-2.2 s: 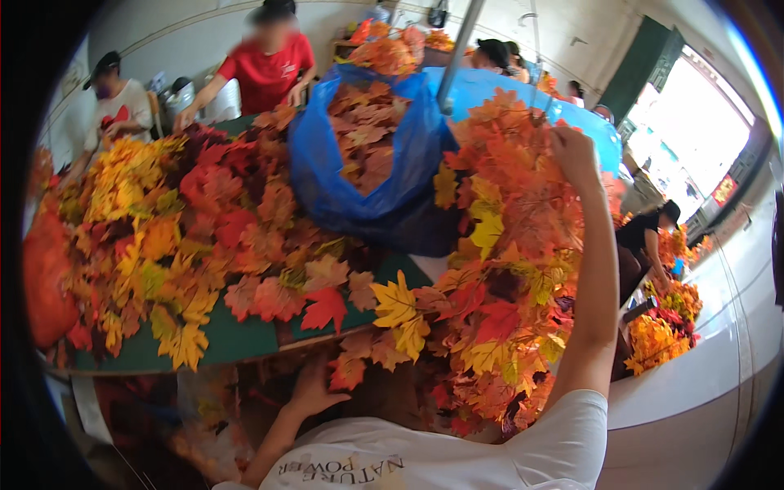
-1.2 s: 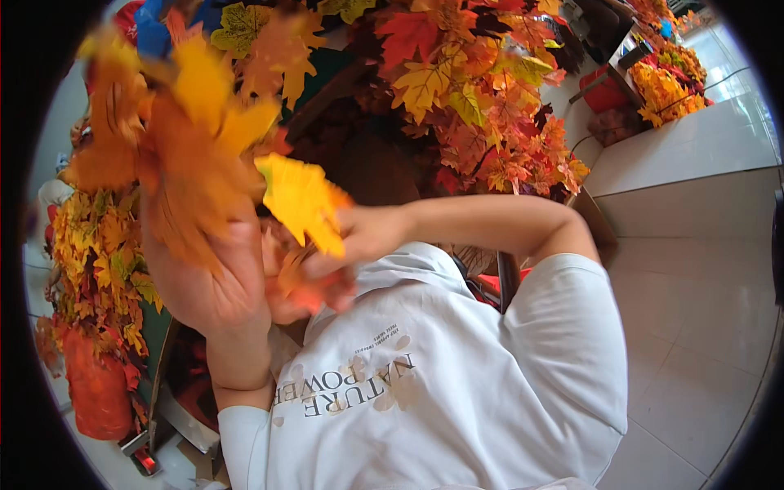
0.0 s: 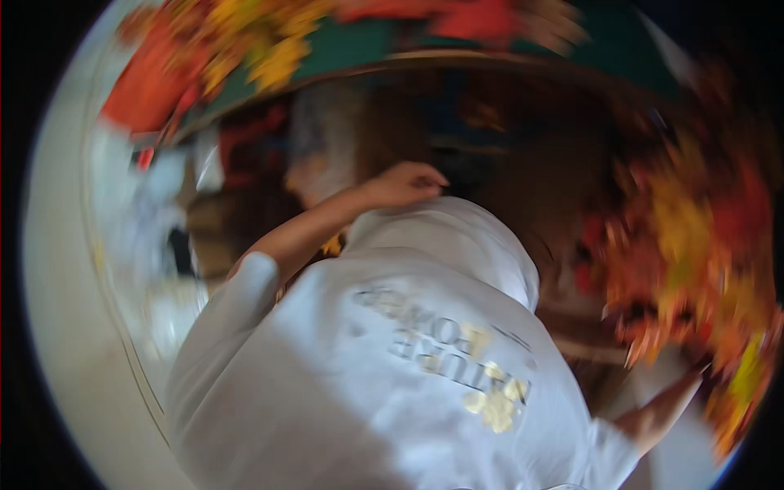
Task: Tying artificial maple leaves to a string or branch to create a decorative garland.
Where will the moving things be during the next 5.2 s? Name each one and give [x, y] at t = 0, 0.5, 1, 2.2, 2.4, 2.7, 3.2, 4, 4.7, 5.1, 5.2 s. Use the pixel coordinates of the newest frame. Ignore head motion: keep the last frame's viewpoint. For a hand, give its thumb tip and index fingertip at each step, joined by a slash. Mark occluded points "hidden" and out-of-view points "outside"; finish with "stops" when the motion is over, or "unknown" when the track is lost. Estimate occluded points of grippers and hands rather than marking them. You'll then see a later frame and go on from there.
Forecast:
brown branched vine stem: hidden hidden hidden hidden [594, 288] [572, 325] [592, 423] [255, 197] [285, 295] [280, 286] [280, 263]
left hand: [435, 193]/[442, 184] [409, 206]/[419, 199] [572, 231]/[587, 234] [569, 247]/[578, 255] [576, 248]/[582, 257] [576, 232]/[580, 237] [583, 344]/[590, 340] [142, 215]/[162, 201] [177, 246]/[181, 233] [136, 256]/[135, 238] [128, 258]/[127, 241]
right hand: [537, 164]/[522, 154] [445, 137]/[442, 135] [549, 280]/[548, 275] [530, 278]/[531, 285] [523, 287]/[520, 288] [544, 315]/[538, 317] [571, 403]/[591, 394] [640, 380]/[624, 339] [589, 92]/[565, 89] [634, 157]/[617, 153] [646, 185]/[630, 180]

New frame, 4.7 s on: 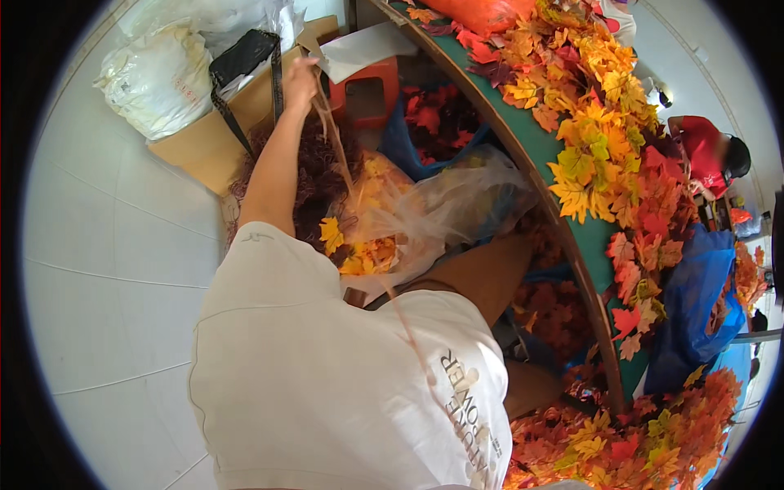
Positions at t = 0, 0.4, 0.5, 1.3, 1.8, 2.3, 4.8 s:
brown branched vine stem: [394, 300] [403, 291] [439, 285] [540, 273] [556, 312] [565, 313] [563, 291]
left hand: [298, 59]/[316, 62] [338, 14]/[384, 20] [358, 6]/[410, 18] [581, 118]/[613, 163] [533, 273]/[558, 308] [568, 305]/[571, 300] [575, 293]/[582, 280]
right hand: [640, 397]/[636, 392] [617, 415]/[613, 410] [611, 424]/[607, 420] [607, 284]/[628, 261] [637, 330]/[619, 324] [572, 309]/[588, 302] [585, 294]/[586, 290]

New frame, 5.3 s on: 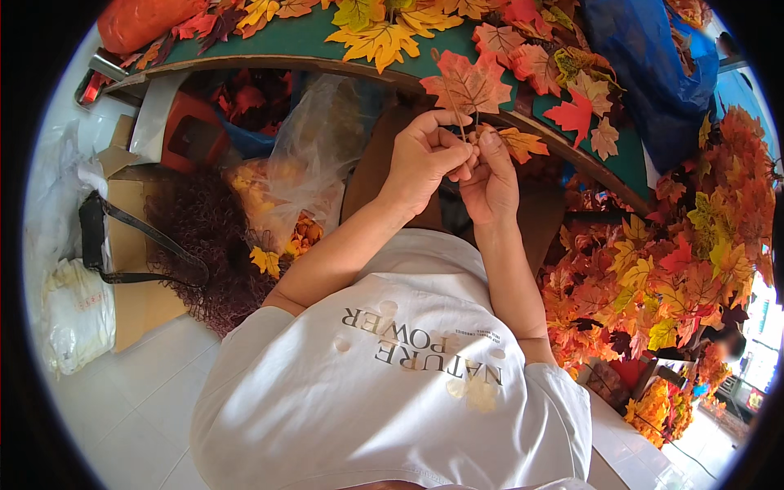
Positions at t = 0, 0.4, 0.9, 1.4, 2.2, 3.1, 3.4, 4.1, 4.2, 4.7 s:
brown branched vine stem: [466, 153] [467, 152] [465, 149] [456, 190] [439, 171] [450, 173] [451, 172] [453, 171] [452, 173] [460, 166]
pink and orange maple leaf sprig: [483, 108] [484, 109] [488, 125] [472, 108] [406, 63] [437, 72] [444, 71] [446, 73] [446, 75] [460, 61]
speckled yellow-green maple leaf sprig: [582, 66] [582, 66] [582, 66] [582, 66] [582, 66] [576, 62] [572, 63] [591, 26] [566, 34] [570, 47]
left hand: [469, 148]/[468, 124] [469, 146]/[468, 123] [468, 147]/[468, 119] [452, 142]/[457, 136] [411, 118]/[417, 115] [429, 128]/[434, 127] [434, 129]/[438, 128] [437, 132]/[441, 130] [438, 132]/[441, 130] [442, 125]/[448, 122]
right hand: [492, 133]/[483, 134] [490, 136]/[482, 136] [475, 140]/[479, 132] [474, 120]/[470, 104] [614, 127]/[616, 119] [581, 79]/[588, 69] [582, 72]/[581, 63] [596, 29]/[589, 35] [581, 35]/[574, 44] [591, 50]/[593, 51]

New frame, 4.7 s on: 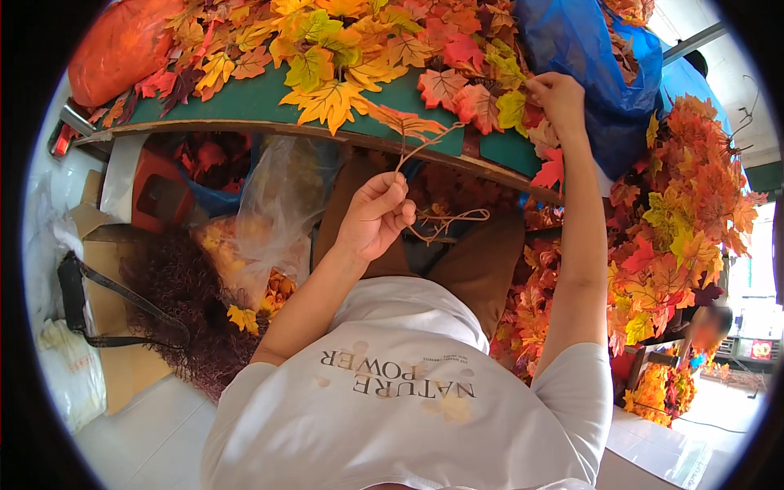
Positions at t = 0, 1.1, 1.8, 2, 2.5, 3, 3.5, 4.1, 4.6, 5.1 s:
brown branched vine stem: [414, 223] [422, 235] [420, 243] [419, 245] [418, 231] [414, 231] [360, 223] [362, 204] [387, 228] [397, 239]
pink and orange maple leaf sprig: [404, 121] [396, 158] [393, 149] [392, 147] [369, 168] [320, 176] [228, 217] [245, 166] [314, 147] [336, 164]
speckled yellow-green maple leaf sprig: [510, 83] [454, 165] [454, 181] [456, 184] [431, 183] [385, 205] [264, 208] [273, 178] [317, 166] [334, 181]
amber maple leaf sprig: hidden hidden hidden hidden hidden hidden [400, 50] [404, 49] [423, 159] [418, 156]
left hand: [393, 186]/[398, 182] [424, 210]/[422, 193] [422, 207]/[421, 192] [420, 209]/[422, 196] [406, 203]/[401, 195] [413, 240]/[428, 231] [326, 174]/[331, 169] [346, 169]/[344, 147] [382, 174]/[383, 159] [396, 191]/[397, 175]
right hand: [531, 81]/[533, 80] [444, 192]/[436, 184] [439, 202]/[428, 203] [437, 205]/[426, 210] [419, 223]/[410, 216] [451, 234]/[435, 248] [422, 148]/[415, 145] [414, 25]/[414, 21] [404, 173]/[405, 149] [419, 178]/[412, 174]

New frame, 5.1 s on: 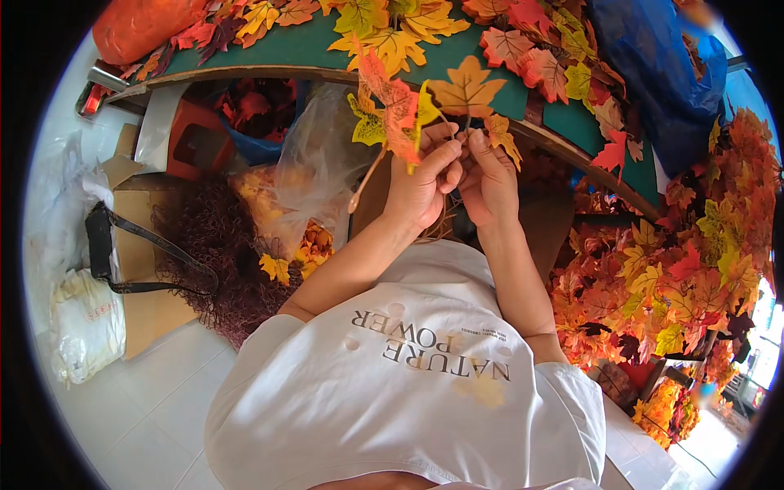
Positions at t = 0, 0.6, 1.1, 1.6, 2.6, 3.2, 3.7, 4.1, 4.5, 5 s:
brown branched vine stem: [448, 196] [445, 199] [447, 201] [444, 173] [448, 158] [447, 149] [449, 157] [447, 168] stops
pink and orange maple leaf sprig: [390, 108] [406, 106] [375, 146] [297, 124] [322, 141] [323, 137] [311, 147] [314, 157] [319, 157] [318, 164]
speckled yellow-green maple leaf sprig: [386, 122] [382, 128] [403, 155] [327, 139] [336, 146] [342, 132] [329, 123] [331, 129] [334, 130] [332, 138]
amber maple leaf sprig: [481, 108] [481, 111] [474, 143] [388, 116] [338, 108] [338, 98] [362, 82] [373, 82] [373, 86] [366, 90]
coral red maple leaf sprig: hidden hidden hidden hidden [506, 5] [512, 17] [488, 58] [461, 107] stops
left hand: [454, 144]/[455, 127] [453, 142]/[454, 127] [442, 140]/[444, 142] [404, 115]/[410, 96] [433, 136]/[434, 137] [427, 129]/[439, 113] [446, 133]/[442, 111] [450, 139]/[446, 117] stops
right hand: [479, 133]/[471, 128] [473, 135]/[460, 128] [461, 151]/[469, 137] [454, 172]/[455, 148] [538, 45]/[539, 35] [524, 5]/[525, 2] [512, 78]/[503, 74] [476, 126]/[464, 122] [473, 127]/[462, 125] [463, 135]/[455, 132]

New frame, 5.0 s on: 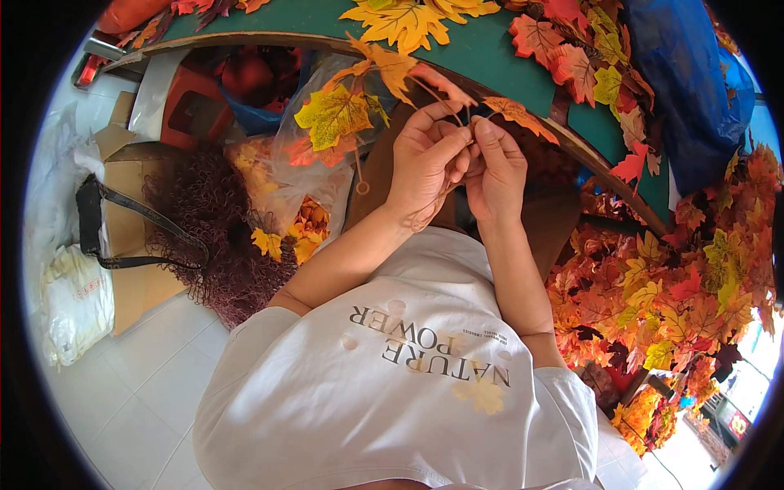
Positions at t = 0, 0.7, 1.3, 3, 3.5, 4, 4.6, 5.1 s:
brown branched vine stem: [461, 165] [472, 189] [472, 185] [428, 157] [421, 137] [426, 148] [462, 174] [459, 173]
pink and orange maple leaf sprig: [318, 145] [333, 168] [336, 167] hidden hidden hidden hidden hidden
speckled yellow-green maple leaf sprig: [337, 116] [354, 134] [354, 131] hidden hidden hidden hidden hidden
amber maple leaf sprig: [381, 66] [409, 90] [416, 91] hidden hidden hidden hidden hidden
coral red maple leaf sprig: [481, 100] [514, 128] [507, 129] [404, 101] [412, 72] [376, 78] [440, 72] [438, 78]
golden yellow maple leaf sprig: hidden hidden hidden outside [430, 9] [603, 30] [499, 100] [497, 98]
left hand: [466, 130]/[462, 109] [492, 161]/[490, 138] [491, 161]/[489, 139] [414, 138]/[413, 117] [415, 118]/[423, 102] [404, 127]/[409, 116] [476, 141]/[475, 126] [477, 144]/[471, 127]
right hand: [482, 127]/[474, 122] [523, 151]/[508, 150] [511, 152]/[499, 150] [561, 25]/[555, 12] outside [567, 11]/outside [500, 139]/[495, 130] [500, 137]/[495, 130]

